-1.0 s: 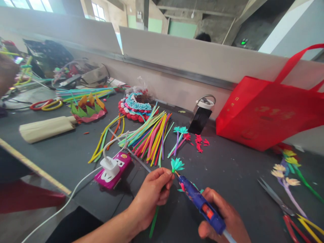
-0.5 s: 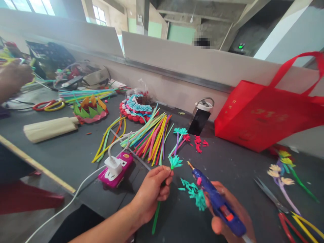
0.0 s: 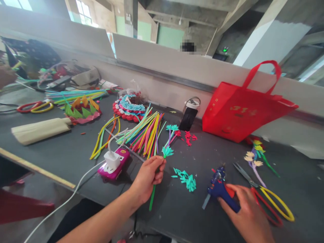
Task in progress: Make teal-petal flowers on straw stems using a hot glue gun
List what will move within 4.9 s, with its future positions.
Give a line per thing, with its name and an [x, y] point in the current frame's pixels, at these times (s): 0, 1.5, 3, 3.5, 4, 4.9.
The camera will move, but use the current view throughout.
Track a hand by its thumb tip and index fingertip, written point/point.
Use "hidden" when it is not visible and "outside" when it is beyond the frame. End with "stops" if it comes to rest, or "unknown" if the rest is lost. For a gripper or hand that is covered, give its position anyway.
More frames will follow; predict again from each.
teal flower on green stem: [167, 153] [167, 152] [173, 161] [172, 161] [174, 160] [175, 162]
blue hot glue gun: [221, 189] hidden [218, 178] stops
small teal petal: hidden [183, 158] [176, 160] [176, 160] hidden hidden
left hand: [165, 159]/[164, 163] [166, 157]/[164, 163] [173, 165]/[169, 171] stops
right hand: [221, 195]/[227, 186] [185, 160]/[180, 154] [180, 162]/[177, 164] [180, 161]/[178, 164] [180, 162]/[179, 158] [184, 160]/[182, 164]

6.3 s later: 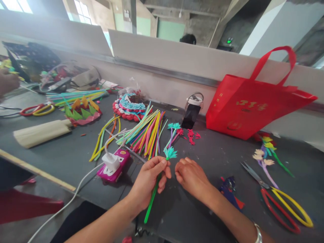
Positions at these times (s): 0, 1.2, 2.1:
teal flower on green stem: [170, 155] [174, 160] [174, 162]
left hand: [169, 161]/[169, 166] [173, 165]/[173, 171] [175, 167]/[172, 173]
right hand: [180, 170]/[178, 175] [180, 163]/[178, 163] [180, 161]/[179, 162]

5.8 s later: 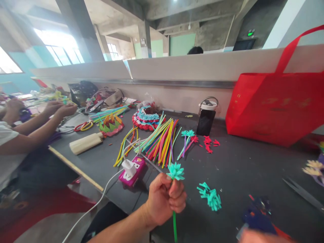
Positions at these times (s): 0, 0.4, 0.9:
teal flower on green stem: [175, 173] [172, 163] [171, 161]
left hand: [171, 179]/[168, 195] [169, 171]/[171, 184] [173, 169]/[184, 169]

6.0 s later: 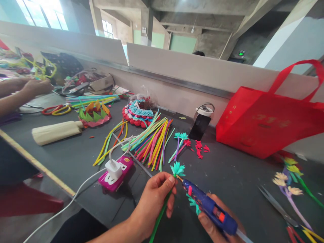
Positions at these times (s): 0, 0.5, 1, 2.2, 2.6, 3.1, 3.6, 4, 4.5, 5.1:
blue hot glue gun: hidden hidden hidden [247, 231] [248, 223] stops
small teal petal: hidden hidden hidden hidden hidden hidden [191, 191] [188, 184] [184, 178] [183, 179]
left hand: [177, 175]/[174, 188] [176, 175]/[175, 187] [176, 176]/[176, 187] [175, 178]/[176, 184] [176, 179]/[176, 186] [176, 180]/[175, 187] [178, 179]/[176, 187] [178, 180]/[177, 187] [180, 181]/[176, 189] [182, 183]/[177, 191]

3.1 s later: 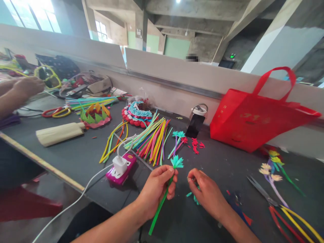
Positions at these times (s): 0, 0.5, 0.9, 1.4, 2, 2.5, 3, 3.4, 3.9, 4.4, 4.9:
small teal petal: hidden [189, 180] [186, 172] [182, 168] [182, 169] [182, 169] [182, 169] hidden hidden hidden hidden
left hand: [176, 169]/[175, 175] [177, 169]/[176, 176] [177, 169]/[176, 176] [179, 170]/[176, 178] [181, 172]/[177, 180] [182, 174]/[178, 182] [181, 172]/[177, 181] [181, 171]/[177, 180] [177, 168]/[176, 175] [175, 167]/[175, 174] [174, 169]/[176, 176]
right hand: [190, 179]/[189, 183] [193, 179]/[187, 181] [192, 173]/[186, 173] [189, 170]/[185, 165] [188, 171]/[184, 167] [189, 172]/[185, 168] [188, 171]/[184, 167] [187, 169]/[187, 163] [184, 172]/[184, 172] [189, 168]/[186, 170] [192, 168]/[187, 169]

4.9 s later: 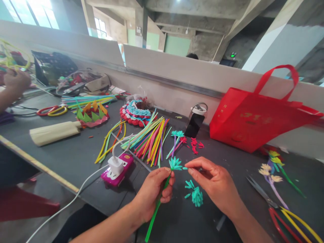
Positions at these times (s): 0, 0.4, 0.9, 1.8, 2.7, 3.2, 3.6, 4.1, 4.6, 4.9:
small teal petal: [185, 168] [178, 171] [180, 171] [182, 173] [181, 172] hidden hidden hidden hidden hidden
left hand: [172, 170]/[174, 177] [175, 173]/[175, 179] [175, 173]/[175, 181] [177, 177]/[175, 183] [175, 175]/[174, 182] [171, 171]/[171, 179] [173, 171]/[172, 179] [176, 175]/[173, 183] [177, 173]/[174, 181] [173, 169]/[174, 176]
right hand: [190, 169]/[186, 171] [185, 174]/[178, 173] [185, 173]/[181, 168] [189, 176]/[185, 171] [186, 176]/[183, 170] [189, 174]/[187, 171] [183, 177]/[182, 176] [185, 174]/[183, 180] [189, 171]/[190, 169] [192, 170]/[192, 169]

